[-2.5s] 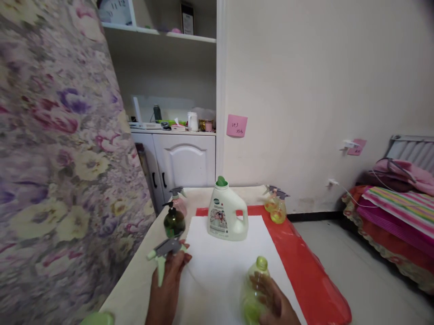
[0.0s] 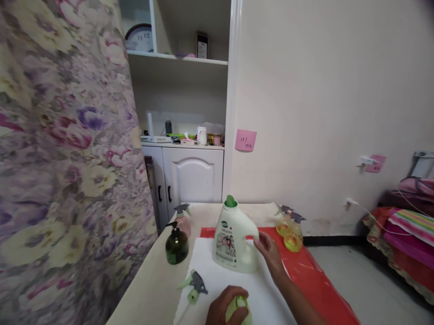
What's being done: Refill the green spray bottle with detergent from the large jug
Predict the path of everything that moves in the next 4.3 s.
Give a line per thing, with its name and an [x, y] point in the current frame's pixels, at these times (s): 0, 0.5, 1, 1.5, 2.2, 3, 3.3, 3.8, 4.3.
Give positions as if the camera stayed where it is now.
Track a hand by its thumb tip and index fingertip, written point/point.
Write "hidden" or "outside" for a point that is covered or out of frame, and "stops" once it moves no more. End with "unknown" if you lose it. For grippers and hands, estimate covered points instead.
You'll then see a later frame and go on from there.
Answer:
translucent green spray bottle: [238, 313] [237, 312] [236, 311] outside outside outside stops
large pale green detergent jug: [235, 238] [234, 237] [250, 234] [314, 303] outside outside outside outside outside
right hand: [256, 239]/[256, 233] [251, 231]/[252, 244] [269, 225]/[272, 240] [320, 292]/[331, 303] outside outside outside stops

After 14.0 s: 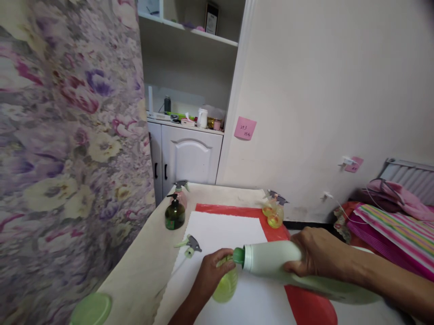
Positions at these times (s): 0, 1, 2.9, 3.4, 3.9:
grey and green spray trigger head: [191, 244] [191, 244] [191, 244] [192, 243] [197, 219]
large pale green detergent jug: [294, 265] [292, 278] [228, 214] stops
left hand: [234, 264]/[237, 257] [232, 262]/[234, 256] [227, 271]/[233, 259] [189, 255]/[190, 249] [195, 229]/[191, 223]
right hand: [289, 264]/[299, 260] [289, 273]/[297, 274] unknown

